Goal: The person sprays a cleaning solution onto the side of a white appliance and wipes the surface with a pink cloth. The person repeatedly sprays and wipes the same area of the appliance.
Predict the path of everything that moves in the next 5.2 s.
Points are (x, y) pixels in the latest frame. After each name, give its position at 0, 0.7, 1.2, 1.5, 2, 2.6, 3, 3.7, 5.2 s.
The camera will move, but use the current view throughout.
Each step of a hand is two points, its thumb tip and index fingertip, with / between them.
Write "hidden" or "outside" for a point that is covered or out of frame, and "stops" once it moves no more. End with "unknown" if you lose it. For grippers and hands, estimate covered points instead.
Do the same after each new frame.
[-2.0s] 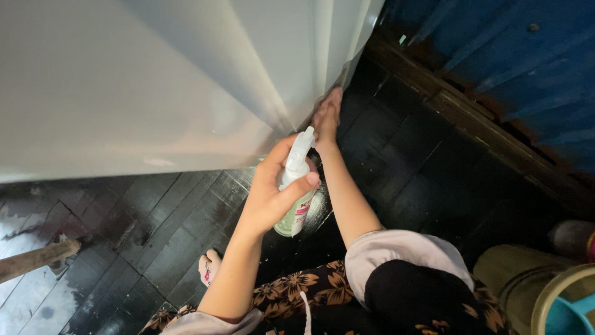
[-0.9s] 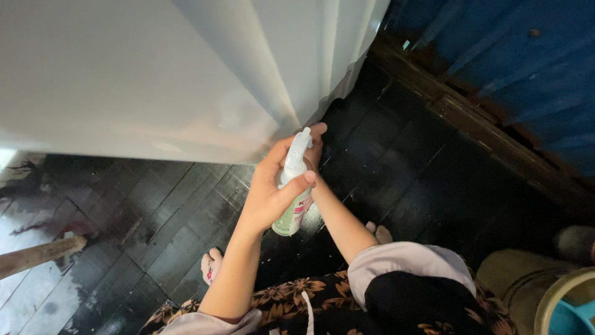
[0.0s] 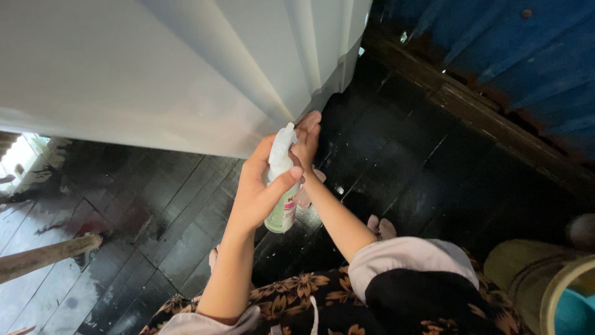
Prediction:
pink cloth: (310, 124) (330, 108) (324, 113) (332, 100) (326, 114) (338, 92) (328, 110) (318, 128) (314, 133)
left hand: (299, 171)/(294, 136) (298, 183)/(293, 147) (297, 184)/(291, 148) (297, 185)/(293, 149) (302, 184)/(296, 149) (301, 187)/(296, 151) (301, 188)/(296, 152) (298, 184)/(292, 147) (301, 185)/(296, 149)
right hand: (305, 124)/(305, 121) (334, 96)/(328, 97) (324, 116)/(326, 110) (335, 94)/(335, 88) (330, 108)/(325, 107) (337, 89)/(344, 73) (330, 106)/(335, 98) (308, 133)/(316, 120) (313, 134)/(309, 135)

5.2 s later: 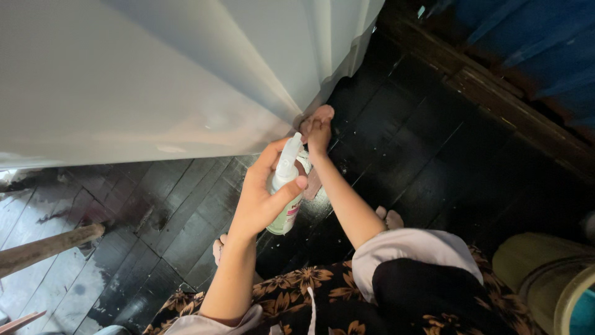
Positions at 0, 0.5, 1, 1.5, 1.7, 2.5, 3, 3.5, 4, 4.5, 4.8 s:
clear spray bottle with white trigger: (286, 189) (285, 188) (288, 186) (286, 187) (290, 186) (277, 204) (213, 195) (177, 202) (166, 204) (175, 205) (165, 203)
pink cloth: (319, 118) (337, 86) (322, 115) (340, 82) (336, 90) (314, 114) (290, 113) (271, 101) (239, 80) outside (224, 69)
left hand: (304, 181)/(298, 142) (304, 182)/(296, 142) (307, 179)/(299, 140) (304, 180)/(297, 141) (308, 178)/(301, 140) (299, 185)/(289, 142) (219, 174)/(200, 139) (170, 180)/(149, 145) (154, 182)/(132, 150) (161, 182)/(140, 149) (151, 182)/(127, 147)
right hand: (318, 119)/(314, 120) (335, 90)/(344, 77) (321, 118)/(322, 111) (347, 72)/(351, 61) (344, 79)/(341, 77) (307, 124)/(300, 117) (279, 126)/(283, 103) unknown

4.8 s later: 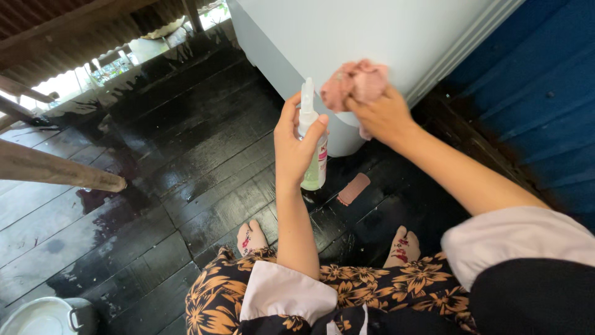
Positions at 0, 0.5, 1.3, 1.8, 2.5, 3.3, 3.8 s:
clear spray bottle with white trigger: (312, 140) (317, 142) (333, 125) (318, 71) (363, 115) (275, 124) (270, 123)
pink cloth: (355, 86) (392, 29) (420, 16) (414, 25) (409, 89) (371, 85) (308, 89)
left hand: (325, 117)/(312, 93) (329, 119)/(316, 94) (350, 102)/(342, 70) (338, 26)/outside (385, 84)/(386, 49) (279, 101)/(274, 74) (274, 102)/(272, 79)
right hand: (357, 107)/(350, 92) (407, 15)/outside outside (389, 57)/(389, 29) (380, 93)/(395, 71) (353, 69)/(348, 66) (302, 90)/(304, 102)

